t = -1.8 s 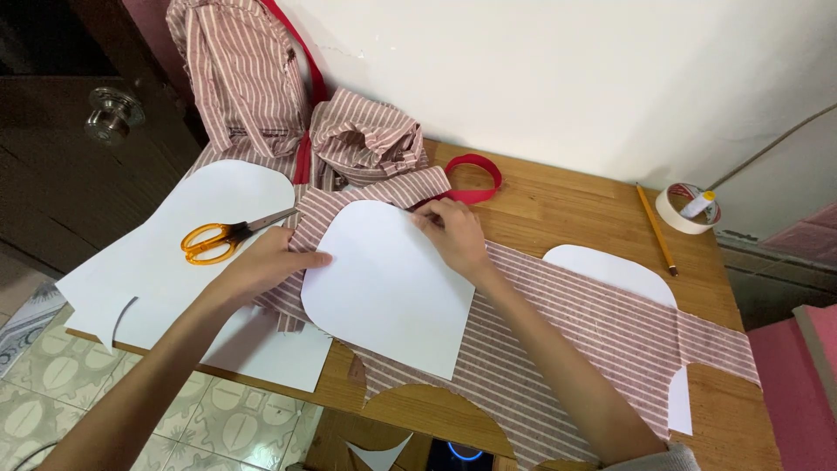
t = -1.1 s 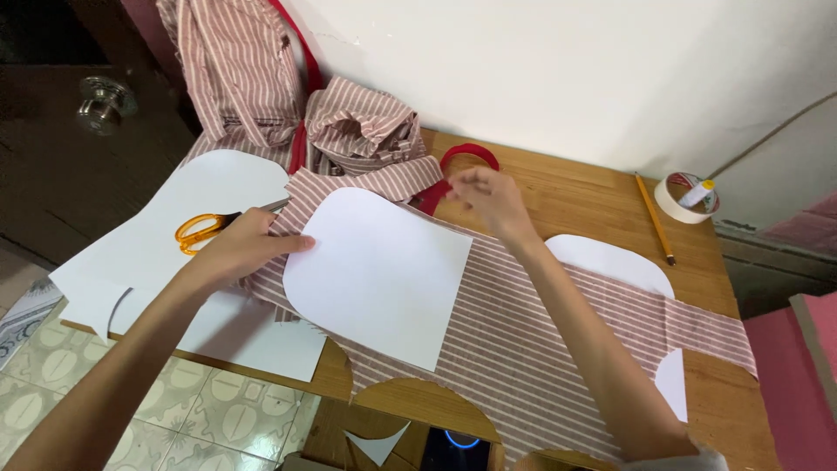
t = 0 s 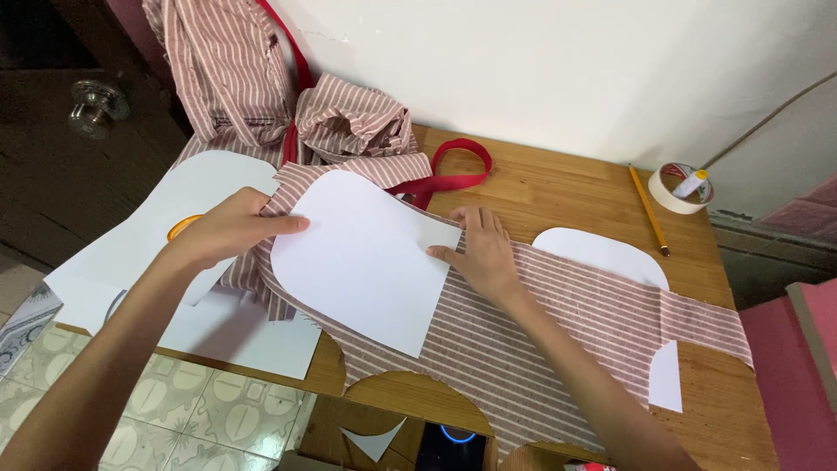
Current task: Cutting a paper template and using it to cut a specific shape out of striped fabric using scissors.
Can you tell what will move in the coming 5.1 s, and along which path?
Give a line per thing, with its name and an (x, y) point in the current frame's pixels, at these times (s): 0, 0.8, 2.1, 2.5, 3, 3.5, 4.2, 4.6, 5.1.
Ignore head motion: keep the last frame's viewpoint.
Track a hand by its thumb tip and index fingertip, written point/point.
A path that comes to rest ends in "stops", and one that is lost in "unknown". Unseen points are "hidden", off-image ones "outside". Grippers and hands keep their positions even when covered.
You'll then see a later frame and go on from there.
white rounded paper template: (364, 262) (361, 266) (411, 249) (456, 254) (577, 328) hidden hidden hidden hidden
pink striped fabric panel: (510, 343) (501, 342) (531, 313) (543, 312) (514, 342) (528, 346) (529, 327) (476, 282) (473, 276)
orange-handled scissors: (186, 226) (186, 226) (186, 226) (186, 226) (186, 226) (186, 226) (186, 226) (186, 226) (221, 224)
left hand: (303, 225)/(269, 240) (298, 222)/(294, 242) (407, 203)/(364, 225) (499, 221)/(455, 244) (636, 305)/(577, 300) (616, 332)/(587, 347) (480, 274)/(460, 275) (435, 223)/(413, 215) (208, 238)/(203, 229)
right hand: (429, 250)/(453, 216) (423, 252)/(447, 224) (441, 321)/(426, 283) (454, 311)/(435, 277) (544, 301)/(530, 295) (624, 327)/(626, 319) (704, 370)/(681, 336) (662, 351)/(641, 319) (609, 289)/(617, 272)

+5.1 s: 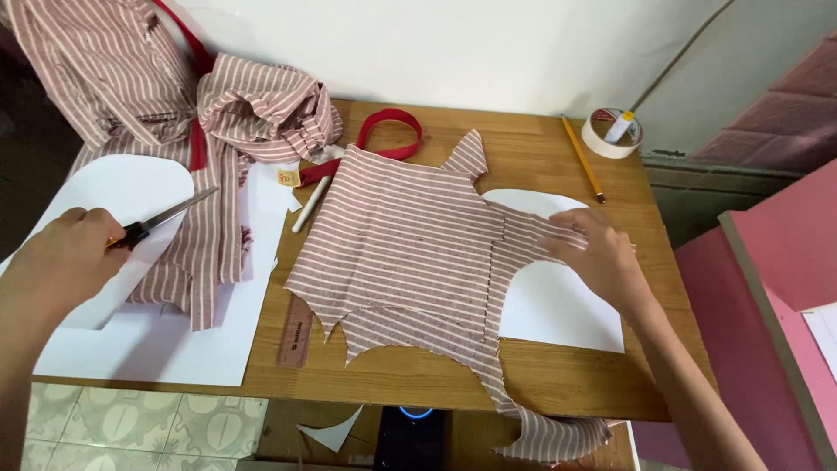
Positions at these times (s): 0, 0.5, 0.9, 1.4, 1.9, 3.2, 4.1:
pink striped fabric panel: (412, 249) (409, 248) (406, 249) (407, 254) (402, 256) stops
orange-handled scissors: (133, 233) (113, 256) (140, 274) (127, 294) outside (487, 440) (484, 395)
left hand: (121, 250)/(116, 241) (68, 252)/(66, 262) (162, 291)/(122, 307) (128, 317)/(103, 348) outside (505, 459)/outside (495, 406)/(503, 432)
right hand: (545, 242)/(553, 223) (528, 240)/(564, 244) (524, 271)/(528, 278) (494, 370)/(503, 379) (509, 362)/(494, 352) (495, 360)/(504, 377) (496, 367)/(501, 386)

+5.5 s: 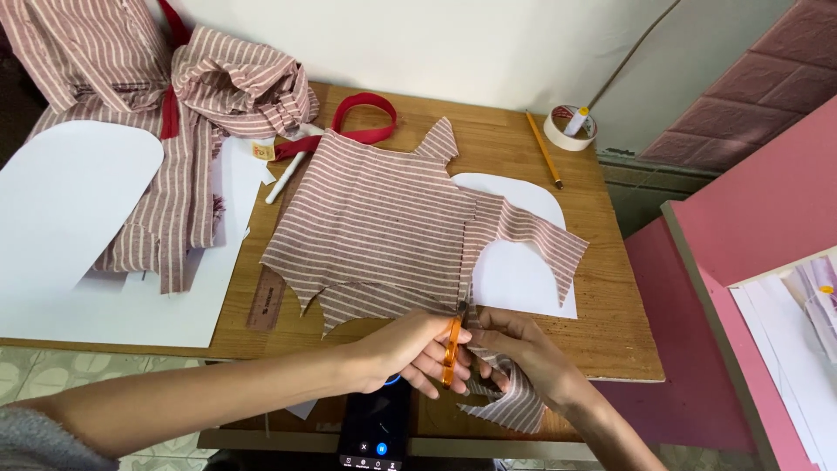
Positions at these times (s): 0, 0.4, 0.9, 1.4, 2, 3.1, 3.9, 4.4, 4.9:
pink striped fabric panel: (379, 229) (382, 224) (380, 220) (380, 217) (382, 213) (384, 214) (389, 206) stops
orange-handled scissors: (458, 323) (458, 309) (456, 313) (461, 296) (464, 277) (468, 263) (469, 247) (471, 251) (469, 256)
left hand: (467, 331)/(472, 365) (466, 319)/(477, 340) (465, 335)/(471, 351) (468, 310)/(479, 330) (472, 297)/(474, 314) (474, 277)/(477, 300) (481, 254)/(476, 290) (480, 262)/(476, 292) (478, 275)/(465, 286)
right hand: (469, 335)/(466, 344) (472, 333)/(476, 347) (467, 334)/(470, 351) (473, 337)/(472, 349) (476, 339)/(484, 356) (474, 345)/(483, 358) (551, 261)/(565, 242) (567, 252)/(567, 246) (574, 246)/(573, 246)

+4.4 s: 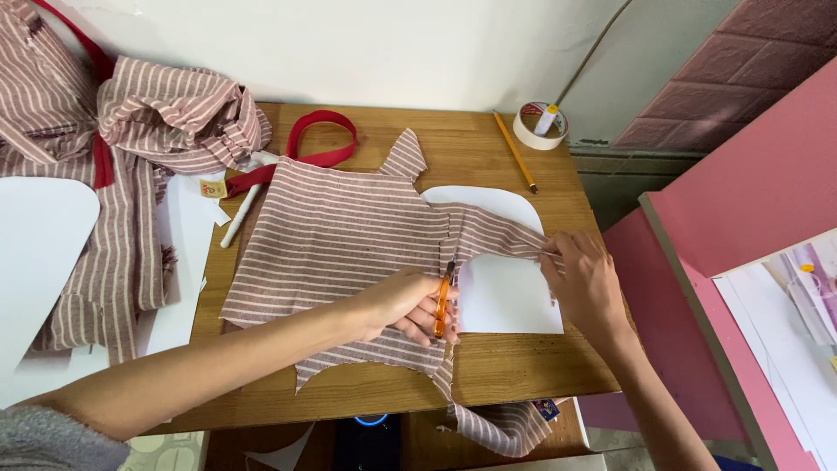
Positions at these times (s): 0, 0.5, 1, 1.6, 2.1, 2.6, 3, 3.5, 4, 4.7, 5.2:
pink striped fabric panel: (351, 249) (351, 249) (353, 247) (357, 247) (357, 248) (344, 279) (344, 279) (344, 279) (344, 279) (344, 279) (351, 280)
orange-handled scissors: (447, 276) (446, 279) (453, 265) (458, 263) (456, 265) (453, 257) (357, 224) (345, 225) (345, 225) (341, 226) (319, 235)
narrow striped fabric scrap: hidden hidden hidden hidden hidden (498, 254) (535, 240) (450, 159) (281, 303) (11, 146) (11, 146)
left hand: (457, 290)/(457, 318) (457, 301)/(445, 309) (465, 276)/(460, 311) (469, 280)/(468, 304) (467, 285)/(468, 305) (459, 276)/(459, 295) (334, 249)/(324, 250) (462, 302)/(500, 265) (261, 223)/(291, 217) (343, 251)/(334, 220) (332, 262)/(318, 222)
right hand: (548, 260)/(547, 254) (554, 254)/(553, 254) (555, 254)/(557, 254) (564, 255)/(563, 251) (564, 256)/(564, 250) (570, 252)/(566, 252) (644, 148)/(591, 168) (636, 22)/(608, 57) (350, 265)/(371, 256) (483, 226)/(471, 219) (435, 244)/(439, 230)

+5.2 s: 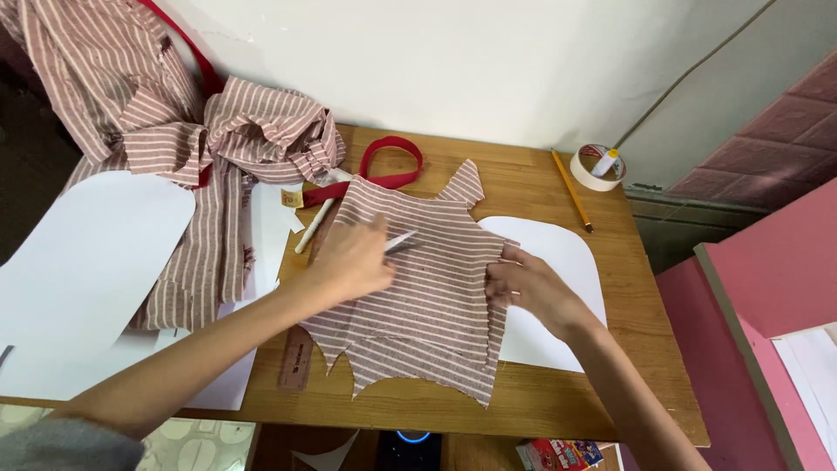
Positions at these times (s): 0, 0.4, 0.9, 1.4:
white rounded paper template: hidden (436, 335) (436, 335) (397, 272)
pink striped fabric panel: (418, 294) (403, 281) (324, 241) (299, 277)
orange-handled scissors: (386, 249) (127, 231) (115, 263) (115, 263)
left hand: (389, 275)/(379, 236) (174, 226)/(155, 200) (251, 176)/(261, 117) (309, 210)/(327, 179)
right hand: (492, 269)/(493, 255) (469, 224)/(464, 239) (403, 222)/(404, 204) (451, 268)/(471, 228)

